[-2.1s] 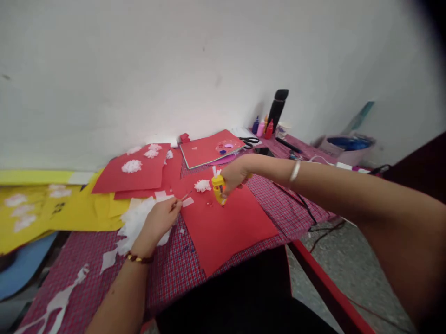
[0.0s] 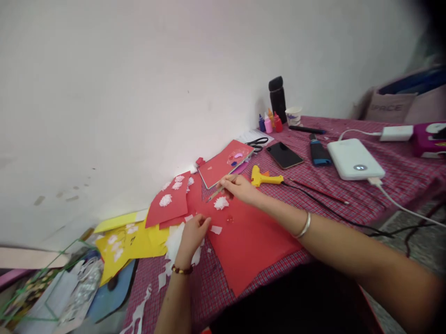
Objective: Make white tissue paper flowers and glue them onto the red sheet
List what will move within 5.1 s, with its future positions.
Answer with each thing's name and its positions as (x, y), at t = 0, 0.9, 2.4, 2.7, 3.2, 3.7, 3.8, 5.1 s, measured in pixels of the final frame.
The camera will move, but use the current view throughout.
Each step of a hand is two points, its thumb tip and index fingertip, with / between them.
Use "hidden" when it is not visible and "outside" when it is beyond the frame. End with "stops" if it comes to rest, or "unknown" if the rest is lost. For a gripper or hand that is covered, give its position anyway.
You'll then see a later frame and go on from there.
thin wooden stick tool: (220, 188) (216, 192) (210, 206) (213, 206) (214, 203) (228, 185) (228, 189) (224, 195)
small white tissue square: (216, 229) (193, 218) (197, 219) (200, 218) (206, 221) (224, 207) (228, 209) (225, 214)
left hand: (210, 220)/(208, 228) (198, 220)/(195, 223) (196, 219)/(198, 217) (200, 220)/(201, 216) (206, 221)/(207, 220) (215, 224)/(213, 209) (218, 227)/(222, 223) (220, 232)/(225, 233)
right hand: (219, 180)/(218, 188) (218, 183)/(218, 189) (213, 200)/(213, 205) (213, 199)/(211, 203) (210, 205)/(210, 206) (222, 188)/(224, 193) (224, 190)/(226, 195) (221, 197)/(225, 203)

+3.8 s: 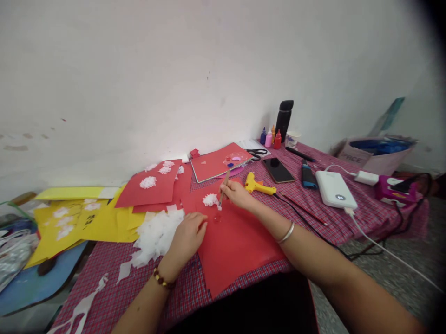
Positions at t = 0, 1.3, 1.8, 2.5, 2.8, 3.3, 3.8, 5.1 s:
small white tissue square: hidden hidden hidden hidden (182, 206) (194, 201) (193, 202) (201, 206)
left hand: (206, 223)/(210, 220) (206, 228)/(210, 230) (186, 220)/(189, 223) (177, 230)/(178, 234) (184, 208)/(180, 212) (195, 204)/(193, 207) (186, 200)/(190, 205) (201, 208)/(198, 209)
right hand: (220, 186)/(221, 193) (216, 193)/(218, 200) (218, 190)/(219, 198) (215, 194)/(216, 202) (219, 186)/(218, 192) (216, 191)/(211, 194) (216, 191)/(212, 194) (213, 195)/(210, 195)

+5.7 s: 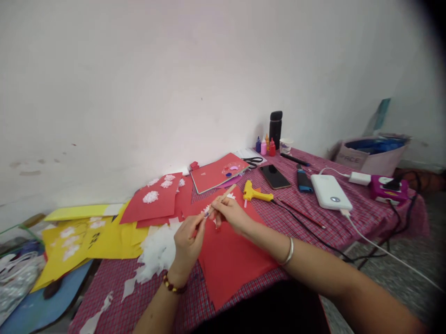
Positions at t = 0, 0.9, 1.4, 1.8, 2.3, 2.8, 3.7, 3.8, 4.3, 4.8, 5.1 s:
small white tissue square: (207, 214) (221, 220) (218, 222) stops
small white tissue square: hidden hidden hidden hidden hidden hidden hidden hidden hidden (166, 226) (193, 216)
left hand: (204, 223)/(205, 215) (215, 221)/(215, 225) (213, 220)/(214, 224) (213, 220)/(214, 223) (158, 220)/(162, 214) (170, 265)/(171, 264) (179, 230)/(175, 242) (180, 248)/(179, 248) (180, 254)/(177, 243) (170, 227)/(167, 232) (198, 217)/(196, 215)
right hand: (212, 202)/(212, 212) (221, 208)/(221, 214) (218, 210)/(220, 215) (217, 211)/(219, 215) (216, 207)/(218, 211) (212, 212)/(215, 217) (211, 207)/(212, 211) (211, 208)/(212, 213) (211, 209)/(212, 214) (211, 208)/(213, 213) (213, 203)/(210, 206)

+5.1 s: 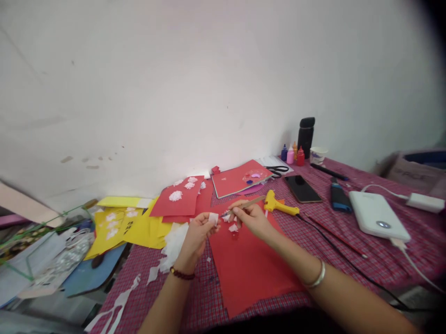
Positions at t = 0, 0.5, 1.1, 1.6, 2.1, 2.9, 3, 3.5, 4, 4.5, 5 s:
thin wooden stick tool: (242, 207) (236, 213) (238, 210) (240, 212) (235, 211) (236, 211) (238, 209) (235, 212) (233, 214) (233, 215) (236, 210)
small white tissue square: (213, 218) (217, 222) (220, 222) (220, 222) (220, 222) (224, 221) (225, 223) (230, 229) stops
left hand: (218, 220)/(216, 218) (223, 224)/(223, 224) (218, 225)/(221, 221) (220, 222)/(224, 221) (220, 224)/(222, 224) (223, 225)/(225, 223) (224, 227)/(226, 221) (225, 235)/(229, 238) stops
right hand: (233, 209)/(230, 211) (228, 216)/(226, 222) (230, 213)/(227, 214) (227, 217)/(227, 221) (227, 216)/(227, 216) (227, 215)/(226, 223) (229, 212)/(229, 222) (231, 222)/(233, 227) (232, 223)/(234, 226) stops

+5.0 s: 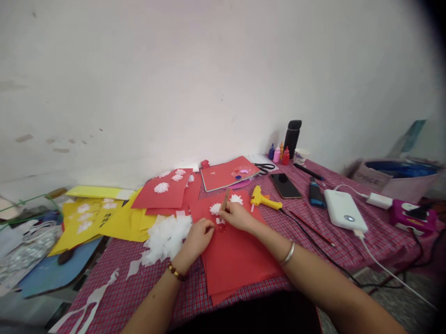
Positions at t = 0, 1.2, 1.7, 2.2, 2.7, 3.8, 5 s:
small white tissue square: (134, 267) (134, 267) (134, 267) (134, 267) (134, 267) (210, 212) (210, 215)
left hand: (211, 229)/(215, 232) (211, 229)/(216, 232) (212, 229)/(217, 232) (203, 226)/(207, 227) (125, 283)/(132, 266) (216, 214)/(217, 215) (212, 217)/(211, 220)

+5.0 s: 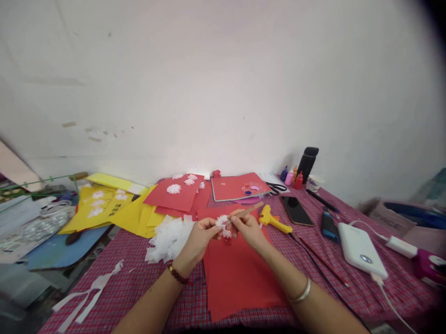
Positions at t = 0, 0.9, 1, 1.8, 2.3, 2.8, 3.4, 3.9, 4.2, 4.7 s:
thin wooden stick tool: (242, 214) (243, 214) (243, 215) (241, 216) (239, 213) (237, 215) (232, 219) (230, 218) (235, 215) (234, 216)
small white tissue square: (220, 225) (225, 226) (224, 227) (225, 229) (224, 224) (227, 231) stops
left hand: (223, 227)/(221, 230) (223, 229)/(220, 231) (222, 229)/(219, 231) (224, 227)/(226, 231) (224, 228)/(225, 218) (222, 227)/(222, 218) (217, 240)/(222, 221) (217, 240)/(225, 225) (216, 241)/(225, 233) (217, 237)/(229, 235)
right hand: (231, 217)/(230, 220) (228, 219)/(226, 223) (230, 218)/(228, 221) (227, 221)/(230, 228) (228, 221)/(229, 224) (229, 217)/(231, 224) (226, 225)/(226, 232) (226, 226)/(225, 231) (230, 220)/(230, 225) (229, 223)/(229, 228)

